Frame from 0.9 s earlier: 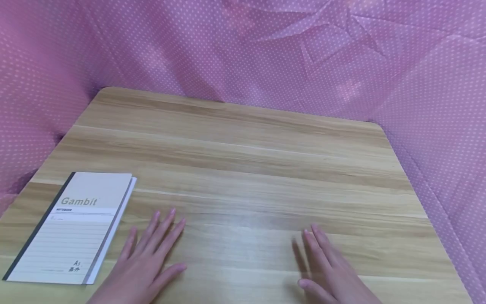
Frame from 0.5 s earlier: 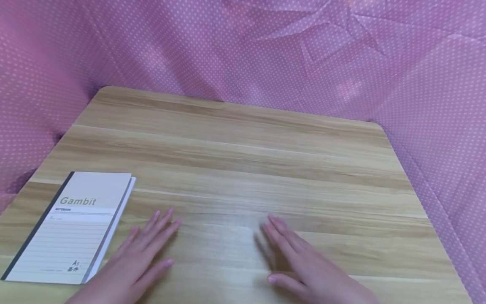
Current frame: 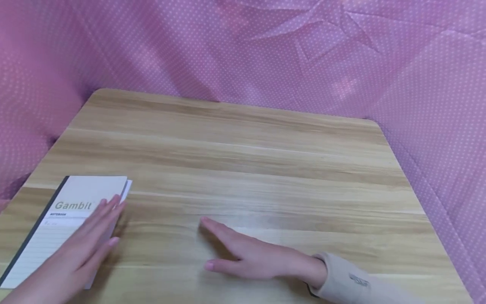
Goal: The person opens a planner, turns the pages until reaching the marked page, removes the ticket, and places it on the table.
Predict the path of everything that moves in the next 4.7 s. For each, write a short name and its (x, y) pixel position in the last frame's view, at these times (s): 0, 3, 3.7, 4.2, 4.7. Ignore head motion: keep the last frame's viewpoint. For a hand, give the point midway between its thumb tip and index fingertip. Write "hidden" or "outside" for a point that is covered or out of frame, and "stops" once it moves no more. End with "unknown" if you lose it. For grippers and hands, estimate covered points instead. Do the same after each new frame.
white Gambit notebook: (62, 226) (91, 224) (119, 220) (139, 217) (158, 212)
right hand: (202, 238) (131, 212) (159, 206) (176, 202) (194, 199)

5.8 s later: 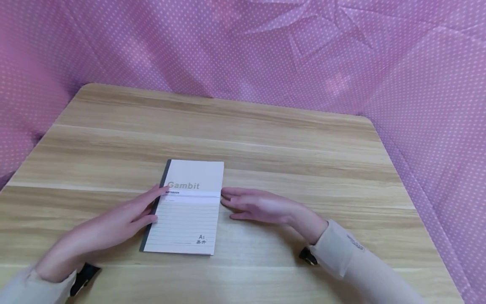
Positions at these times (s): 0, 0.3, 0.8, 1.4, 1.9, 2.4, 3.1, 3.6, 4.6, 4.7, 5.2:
white Gambit notebook: (185, 205) (195, 203) (212, 198) (232, 195) (237, 194) stops
left hand: (162, 200) (171, 197) (186, 193) (205, 189) (210, 190) (212, 194) (214, 209) (214, 215) (214, 215) (214, 215) (220, 212)
right hand: (224, 196) (232, 194) (246, 190) (264, 186) (269, 186) (268, 183) (261, 153) (252, 154) (250, 150) stops

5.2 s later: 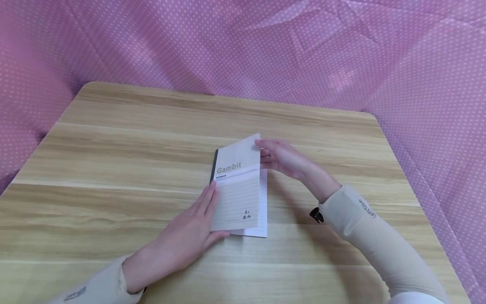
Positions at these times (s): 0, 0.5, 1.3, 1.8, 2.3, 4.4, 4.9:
white Gambit notebook: (238, 190) (242, 194) (209, 186) stops
left hand: (221, 210) (241, 194) (190, 192) (188, 199) (188, 201) unknown
right hand: (249, 147) (232, 139) (216, 189) (221, 211) (222, 212) (238, 152) (237, 151)

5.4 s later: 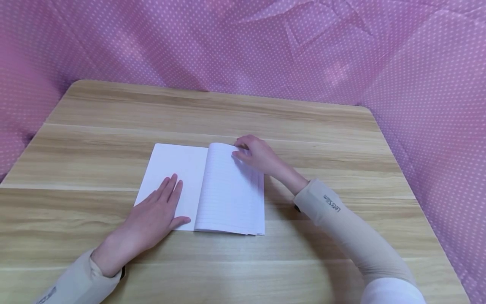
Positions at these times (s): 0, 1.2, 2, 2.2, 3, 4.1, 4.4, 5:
right hand: (231, 150) (220, 144) (213, 144) (211, 144) (198, 198) (198, 203) (200, 197) (220, 164)

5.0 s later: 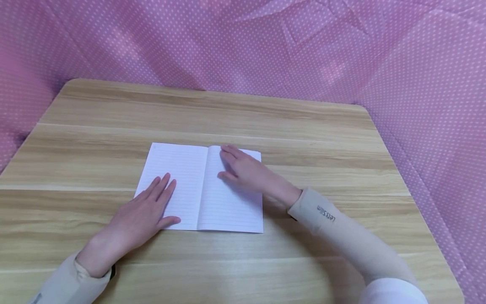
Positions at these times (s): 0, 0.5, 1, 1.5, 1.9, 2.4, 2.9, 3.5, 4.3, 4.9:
right hand: (216, 163) (225, 151) (224, 151) (224, 148) (231, 143) (230, 140) (227, 140) (220, 140) (213, 138) (216, 172)

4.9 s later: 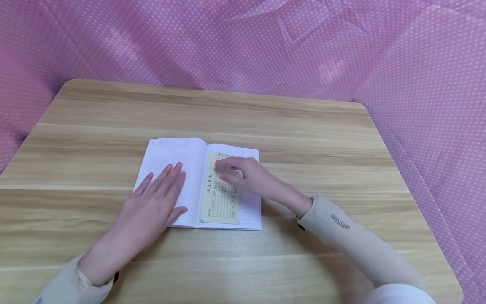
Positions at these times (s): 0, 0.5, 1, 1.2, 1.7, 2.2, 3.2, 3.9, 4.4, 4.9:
pale yellow paper ticket: (222, 190) (222, 190) (222, 190) (219, 187) (219, 187) (220, 188) (255, 185) (288, 184) stops
right hand: (214, 170) (228, 181) (235, 180) (232, 177) (234, 166) (232, 168) (266, 171) (297, 172) (299, 171) (282, 186)

